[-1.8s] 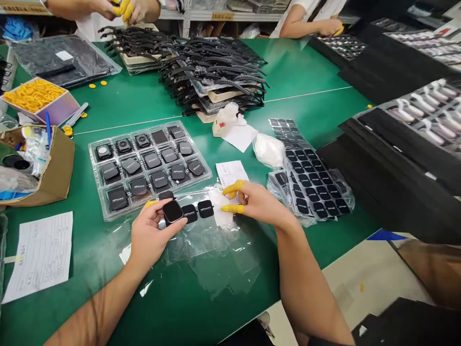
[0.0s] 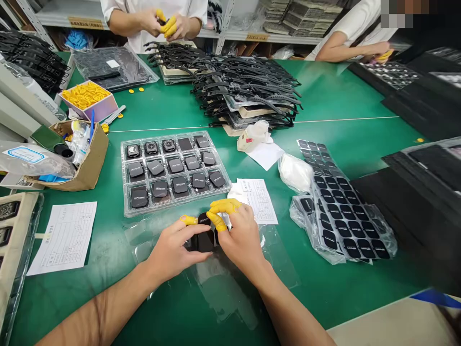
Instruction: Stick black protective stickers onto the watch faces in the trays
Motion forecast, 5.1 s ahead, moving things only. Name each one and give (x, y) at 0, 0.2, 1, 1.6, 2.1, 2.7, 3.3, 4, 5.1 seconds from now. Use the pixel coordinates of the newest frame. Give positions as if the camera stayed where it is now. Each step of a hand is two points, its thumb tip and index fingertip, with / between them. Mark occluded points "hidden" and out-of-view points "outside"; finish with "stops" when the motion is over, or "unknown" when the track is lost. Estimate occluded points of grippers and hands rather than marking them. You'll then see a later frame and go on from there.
black square smartwatch body: (204, 240) (205, 244) (203, 239) (205, 244) (201, 234) stops
black protective sticker: hidden hidden hidden hidden (217, 225) (203, 233) stops
left hand: (206, 249)/(210, 230) (208, 253)/(213, 234) (207, 248)/(209, 227) (209, 257)/(210, 232) (204, 243)/(204, 222) stops
right hand: (217, 214)/(211, 214) (217, 212)/(213, 211) (214, 212)/(215, 208) (220, 209)/(213, 209) (220, 222)/(221, 222) (203, 229)/(208, 226) (200, 229)/(206, 227) (201, 229)/(206, 227) (205, 223)/(210, 219)

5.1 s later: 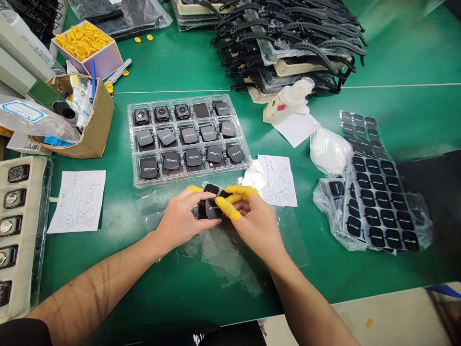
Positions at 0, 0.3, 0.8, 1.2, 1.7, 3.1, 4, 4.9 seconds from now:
black square smartwatch body: (209, 209) (205, 205) (208, 206) (211, 211) hidden (202, 108) stops
black square smartwatch body: (181, 111) (181, 111) (181, 111) (181, 111) (181, 111) (208, 207) stops
black protective sticker: (213, 209) (210, 204) (211, 205) (214, 211) hidden (202, 108) stops
left hand: (215, 218)/(217, 198) (216, 217)/(214, 195) (214, 216)/(214, 195) (219, 222)/(217, 199) (205, 202)/(217, 199) (217, 218)/(216, 193) (213, 215)/(213, 194) (214, 214)/(212, 194)
right hand: (219, 199)/(223, 195) (215, 231)/(208, 217) (224, 225)/(213, 207) (219, 210)/(214, 201) unknown

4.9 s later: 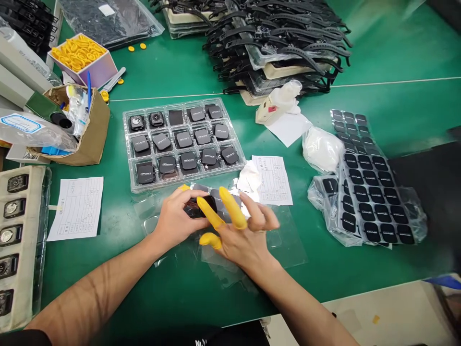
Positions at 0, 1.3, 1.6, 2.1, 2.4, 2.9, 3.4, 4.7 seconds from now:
white wiping cloth: (249, 178) (249, 178) (249, 178) (249, 178) (249, 178) (249, 178) (249, 178) (233, 214)
black protective sticker: hidden (242, 197) (258, 201) (209, 209) stops
right hand: (213, 222)/(211, 196) (243, 195)/(247, 197) (262, 192)/(258, 193) (210, 202)/(218, 200) (210, 201)/(218, 201) (209, 202)/(217, 200) (212, 195)/(214, 187) (231, 199)/(232, 200)

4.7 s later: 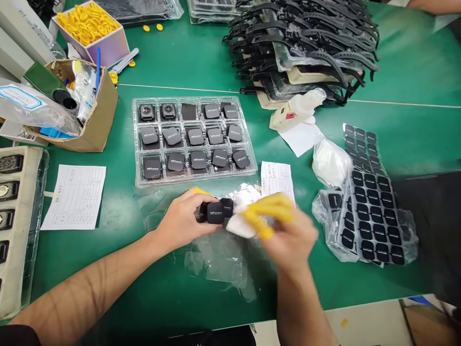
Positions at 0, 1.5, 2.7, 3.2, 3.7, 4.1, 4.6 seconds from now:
black square smartwatch body: (212, 212) (187, 112) stops
black square smartwatch body: (168, 111) (168, 111) (212, 189) (215, 211) (217, 207) (216, 208) (206, 208)
white wiping cloth: (241, 220) hidden hidden (277, 186) (277, 186) (287, 186) (211, 199)
black protective sticker: (215, 212) (187, 112) stops
left hand: (215, 223)/(218, 205) (209, 210)/(223, 209) (224, 221)/(217, 199) (222, 225)/(218, 199) (216, 218)/(218, 197) stops
right hand: (241, 204)/(241, 205) (178, 107)/(183, 104) (200, 191)/(216, 175) (225, 206)/(221, 206) (272, 215)/(270, 215) (272, 190)/(278, 195) (231, 201)/(226, 203)

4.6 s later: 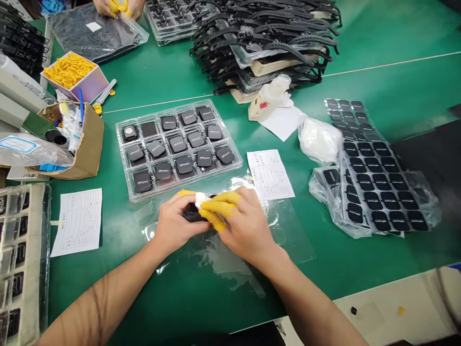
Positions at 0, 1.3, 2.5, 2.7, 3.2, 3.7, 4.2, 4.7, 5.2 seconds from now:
black square smartwatch body: (198, 210) (207, 210) (208, 213) (209, 214) (208, 212) (222, 203) (143, 131) hidden hidden
white wiping cloth: (202, 201) (264, 175) stops
black protective sticker: hidden (258, 211) (214, 213) (214, 212) (214, 212) (224, 203) (142, 131) hidden hidden
left hand: (211, 220)/(207, 200) (215, 223)/(213, 201) (219, 225)/(217, 202) (218, 225)/(216, 201) (218, 225)/(215, 201) (223, 226)/(215, 201) (204, 213)/(218, 211) (206, 215)/(208, 220) (203, 213)/(216, 212)
right hand: (219, 199)/(216, 202) (254, 198)/(260, 201) (214, 211)/(220, 206) (214, 210)/(221, 206) (208, 214)/(219, 190) (218, 186)/(220, 184) (132, 131)/(144, 130) (121, 139)/(132, 132) (126, 136)/(122, 128)

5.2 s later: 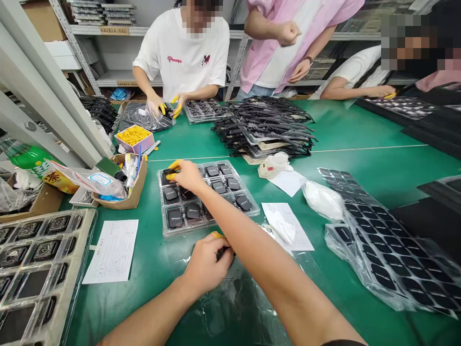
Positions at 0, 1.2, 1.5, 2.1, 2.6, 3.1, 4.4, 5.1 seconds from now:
black square smartwatch body: (169, 176) (231, 254) (234, 249) (233, 246) (220, 248) (221, 251) (223, 252) (241, 263)
white wiping cloth: (282, 227) (282, 227) (282, 227) (290, 232) (236, 246) (233, 245) (239, 251) (258, 229)
left hand: (230, 254)/(243, 254) (234, 265)/(239, 246) (242, 263)/(236, 240) (240, 260)/(233, 236) (239, 264)/(235, 240) (241, 263)/(236, 242) (239, 263)/(237, 241) (249, 275)/(247, 252)
right hand: (169, 177)/(167, 171) (232, 243)/(234, 248) (285, 248)/(285, 254) (285, 222)/(288, 227) (238, 248)/(236, 248) (237, 246)/(238, 248) (236, 241)/(236, 244) (254, 240)/(242, 234)

